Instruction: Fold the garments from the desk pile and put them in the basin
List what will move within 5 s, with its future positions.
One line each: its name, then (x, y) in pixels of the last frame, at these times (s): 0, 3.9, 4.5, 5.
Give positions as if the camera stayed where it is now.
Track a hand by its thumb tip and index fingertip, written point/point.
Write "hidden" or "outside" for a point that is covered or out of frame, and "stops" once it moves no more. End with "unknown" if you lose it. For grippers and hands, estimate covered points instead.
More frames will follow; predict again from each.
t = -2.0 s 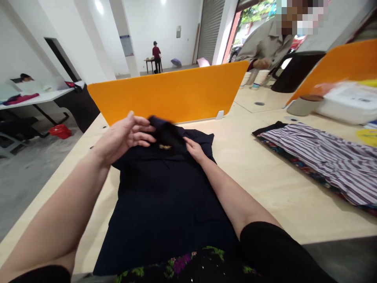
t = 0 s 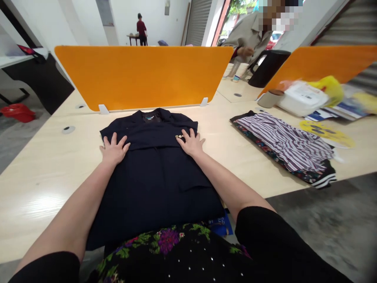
navy blue jacket: (154, 177) (153, 163) (154, 162) (155, 161)
left hand: (129, 143)/(125, 136) (97, 148)/(94, 149) (131, 156)/(125, 146) (152, 164)/(154, 154)
right hand: (177, 137)/(181, 130) (192, 133)/(193, 134) (190, 137)/(191, 133) (194, 152)/(195, 149)

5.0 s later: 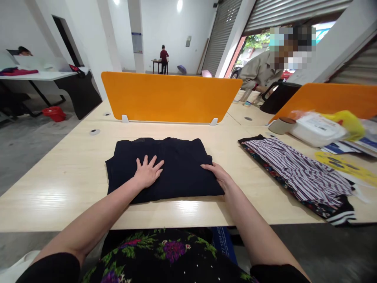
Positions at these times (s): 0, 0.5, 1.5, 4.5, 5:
navy blue jacket: (163, 168) (134, 173) (134, 191) hidden hidden
striped button-up shirt: (297, 171) (297, 171) (297, 171) (297, 171) (295, 158)
left hand: (161, 171)/(163, 163) (150, 193)/(157, 180) (113, 194)/(114, 178) unknown
right hand: (200, 165)/(201, 163) (130, 159)/(131, 144) (129, 167)/(125, 158) (198, 179)/(195, 178) (293, 166)/(287, 167)

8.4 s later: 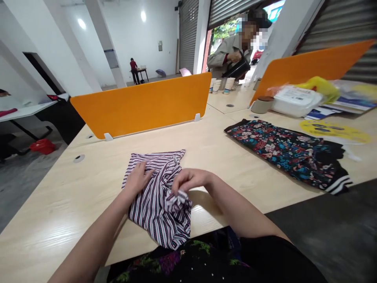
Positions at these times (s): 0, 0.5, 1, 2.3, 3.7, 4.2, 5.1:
striped button-up shirt: (158, 193) (160, 194) (122, 208) (136, 176) (141, 184) (145, 203) (156, 195)
left hand: (153, 170)/(149, 166) (139, 162)/(141, 164) unknown
right hand: (181, 193)/(176, 195) (179, 208)/(178, 207) (191, 166)/(188, 167) (152, 197)/(145, 191) (185, 197)/(180, 187) (192, 174)/(190, 176) (217, 135)/(216, 131)

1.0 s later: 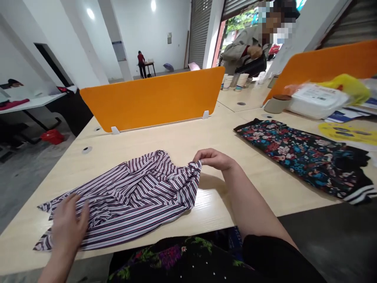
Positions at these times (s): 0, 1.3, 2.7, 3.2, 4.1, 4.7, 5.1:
striped button-up shirt: (130, 200) (144, 169) (150, 176) (157, 193) (162, 190) (162, 187) (162, 183)
right hand: (198, 164)/(195, 165) (156, 192)/(150, 186) (190, 195)/(186, 184) (199, 172)/(196, 174) (227, 133)/(225, 129) (166, 146)/(168, 138) (166, 138)/(170, 131)

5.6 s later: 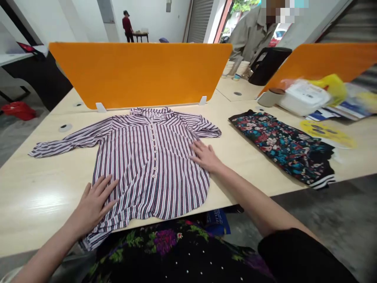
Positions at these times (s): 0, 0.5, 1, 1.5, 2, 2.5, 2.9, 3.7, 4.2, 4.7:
striped button-up shirt: (152, 165) (152, 169) (153, 176) (151, 172) (150, 172) (151, 169) (149, 168) (152, 171) stops
left hand: (114, 198)/(117, 180) (103, 240)/(110, 222) (98, 218)/(102, 209) (112, 198)/(112, 179) (123, 172)/(122, 158) (153, 144)/(150, 134) (159, 145)/(156, 137) unknown
right hand: (188, 156)/(188, 146) (204, 198)/(195, 192) (213, 175)/(203, 174) (191, 176)/(186, 163) (167, 153)/(167, 142) (211, 130)/(216, 127) (225, 121)/(223, 120) (229, 118)/(228, 119) (189, 91)/(189, 92) (163, 133)/(166, 128)

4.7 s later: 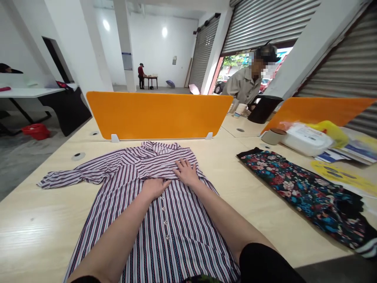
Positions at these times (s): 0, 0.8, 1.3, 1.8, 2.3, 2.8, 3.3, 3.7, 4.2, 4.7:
left hand: (170, 181)/(162, 184) (83, 173)/(73, 184) (75, 165)/(71, 165) unknown
right hand: (174, 167)/(176, 160) (158, 191)/(152, 178) unknown

